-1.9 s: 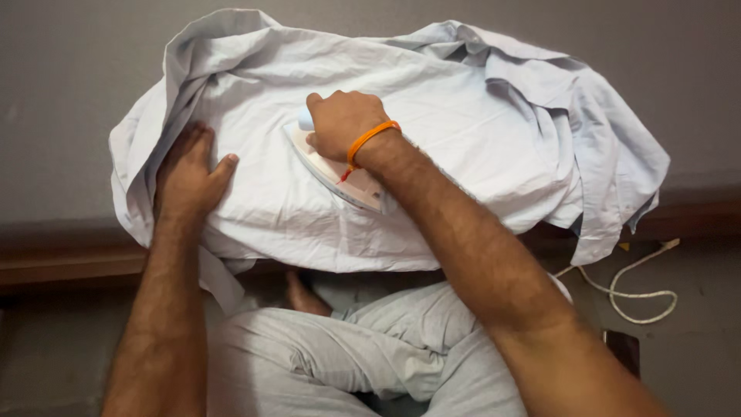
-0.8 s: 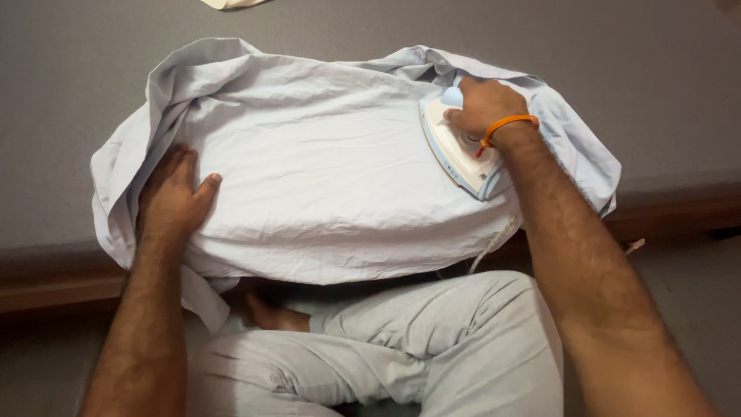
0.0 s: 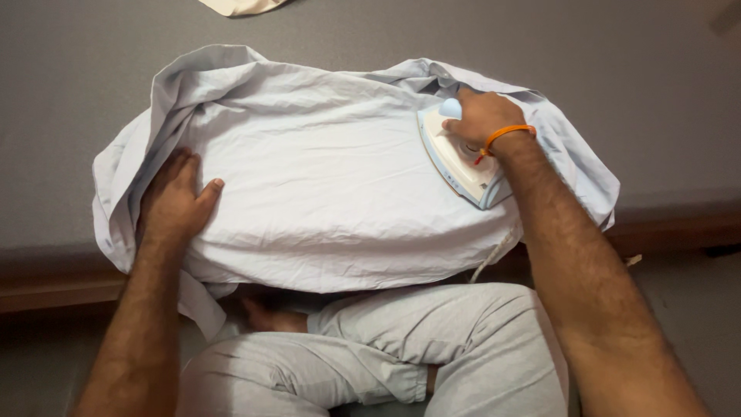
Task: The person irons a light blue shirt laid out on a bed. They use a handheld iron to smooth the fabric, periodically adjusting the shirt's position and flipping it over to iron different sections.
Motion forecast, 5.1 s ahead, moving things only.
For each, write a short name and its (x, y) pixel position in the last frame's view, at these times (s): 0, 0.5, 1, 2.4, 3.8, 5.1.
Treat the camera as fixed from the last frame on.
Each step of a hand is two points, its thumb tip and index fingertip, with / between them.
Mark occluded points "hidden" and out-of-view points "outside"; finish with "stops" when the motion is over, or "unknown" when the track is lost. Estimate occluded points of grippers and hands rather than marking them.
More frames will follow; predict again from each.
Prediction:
white and blue iron: (465, 154) (366, 152) (373, 160) (270, 152) (360, 168) (202, 203)
left hand: (220, 184)/(192, 156) (219, 182)/(192, 154) (215, 182)/(190, 153) (213, 183)/(187, 151) (216, 183)/(187, 153) (171, 156)/(179, 143)
right hand: (445, 127)/(462, 106) (346, 143)/(357, 114) (349, 147)/(360, 118) (272, 140)/(280, 115) (344, 157)/(357, 129) (212, 188)/(216, 174)

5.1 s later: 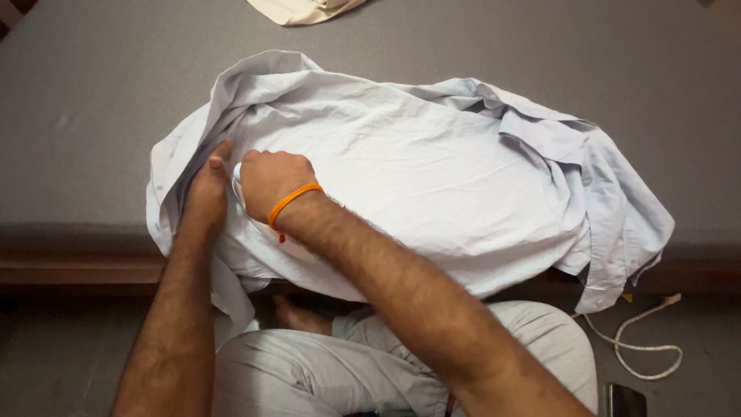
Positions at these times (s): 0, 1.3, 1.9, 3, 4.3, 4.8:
white and blue iron: (273, 199) (561, 149) stops
light blue shirt: (403, 185) (403, 185) (390, 185) (393, 191) (385, 189) (392, 179)
left hand: (222, 155)/(228, 143) (264, 182)/(236, 151) (276, 187)/(248, 154) (312, 184)/(281, 146) (294, 153)/(287, 137) (305, 197)/(290, 156)
right hand: (258, 187)/(261, 175) (406, 192)/(419, 147) (420, 171)/(432, 136) (457, 133)/(483, 104) (432, 272)/(445, 197) (447, 282)/(462, 227)

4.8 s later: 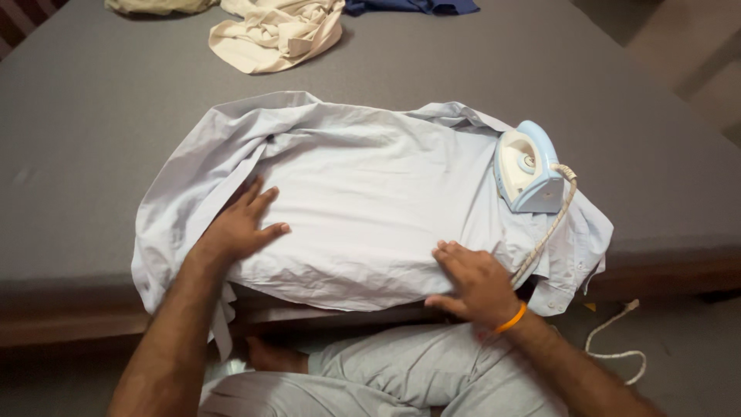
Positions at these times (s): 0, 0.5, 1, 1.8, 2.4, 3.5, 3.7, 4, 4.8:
white and blue iron: (529, 167) (520, 171) (436, 180) (347, 204) (472, 195) (367, 213) (422, 204) (482, 208) (296, 232)
left hand: (288, 227)/(273, 189) (289, 231)/(269, 192) (284, 220)/(255, 173) (274, 211)/(256, 180) (275, 213)/(259, 190) (259, 195)/(250, 187) (257, 196)/(255, 195) (258, 195)/(252, 191) (239, 190)/(247, 186)
right hand: (426, 302)/(437, 249) (511, 163)/(537, 127) (446, 170)/(445, 133) (324, 194)/(334, 166) (441, 194)/(468, 157) (347, 224)/(355, 171) (404, 213)/(418, 163) (456, 210)/(479, 167) (288, 253)/(281, 198)

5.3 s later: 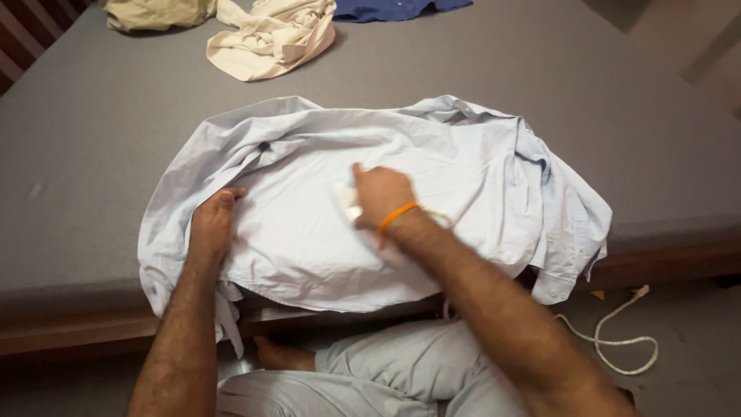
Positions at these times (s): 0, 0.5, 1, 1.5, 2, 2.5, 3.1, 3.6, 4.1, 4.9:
white and blue iron: (375, 211) (473, 204) (468, 200) (460, 194) (454, 190) (442, 191) (313, 229) (407, 202) (434, 198) (298, 228)
left hand: (228, 190)/(242, 193) (237, 192)/(244, 195) (284, 221)/(267, 199) (278, 215)/(269, 184) (272, 209)/(266, 177) (248, 222)/(234, 194) (243, 221)/(240, 199) (253, 231)/(230, 191) (244, 258)/(219, 196) (229, 220)/(228, 204)
right hand: (360, 227)/(361, 180) (454, 204)/(475, 163) (454, 202)/(471, 160) (448, 195)/(465, 153) (442, 193)/(458, 149) (428, 196)/(450, 159) (309, 238)/(310, 199) (397, 204)/(410, 170) (422, 200)/(441, 163) (291, 247)/(288, 204)

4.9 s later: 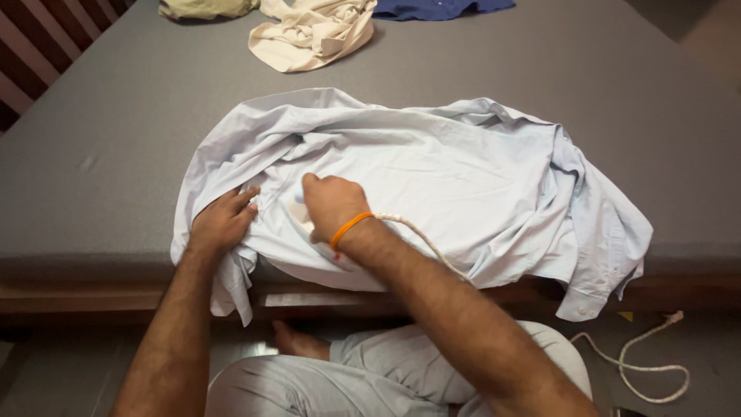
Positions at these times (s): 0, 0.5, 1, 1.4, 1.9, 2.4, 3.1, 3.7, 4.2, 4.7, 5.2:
white and blue iron: (324, 220) (484, 208) (501, 210) (501, 210) (501, 210) (501, 210) (501, 210) (493, 214) (472, 220) (358, 217) (427, 242)
light blue shirt: (408, 199) (408, 199) (408, 199) (396, 194) (398, 203) (402, 202) (388, 208) (386, 208) (395, 202) (403, 202) (392, 207)
left hand: (255, 207)/(255, 190) (261, 208)/(250, 188) (269, 214)/(249, 186) (269, 218)/(248, 184) (267, 206)/(249, 178) (268, 205)/(248, 176) (273, 214)/(247, 173) (274, 215)/(247, 176) (262, 203)/(251, 189) (235, 202)/(241, 194) (238, 206)/(241, 205)
right hand: (315, 238)/(314, 194) (463, 210)/(486, 169) (397, 232)/(401, 188) (386, 208)/(395, 176) (392, 189)/(409, 163) (400, 175)/(420, 149) (380, 227)/(389, 181) (465, 207)/(498, 173) (466, 227)/(468, 176) (351, 220)/(360, 188) (426, 248)/(432, 213)

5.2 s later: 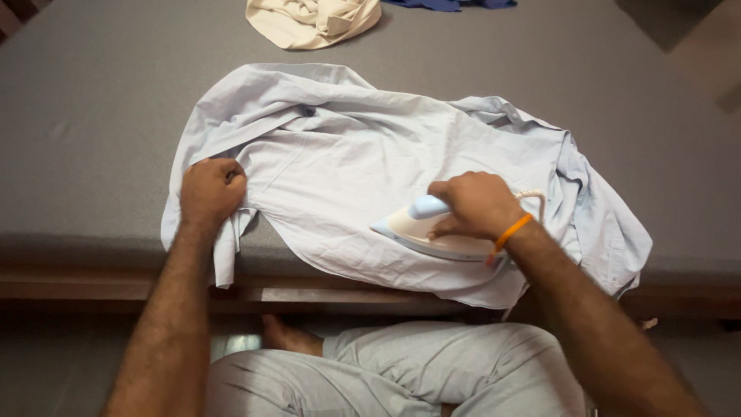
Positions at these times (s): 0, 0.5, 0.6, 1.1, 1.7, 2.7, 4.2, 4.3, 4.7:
white and blue iron: (440, 228) (326, 208) (327, 205) (425, 216) (365, 219) (546, 204) (587, 149) (657, 146) (732, 203)
light blue shirt: (402, 192) (412, 186) (412, 186) (407, 186) (420, 184) stops
left hand: (238, 177)/(241, 177) (250, 168)/(247, 152) (258, 177)/(247, 147) (255, 224)/(246, 166) (262, 200)/(245, 167) (262, 210)/(242, 167) stops
right hand: (432, 236)/(441, 202) (312, 215)/(320, 183) (311, 213)/(323, 182) (407, 221)/(423, 191) (344, 219)/(358, 187) (524, 182)/(557, 168) (585, 149)/(606, 135) (652, 154)/(685, 139) (729, 204)/outside

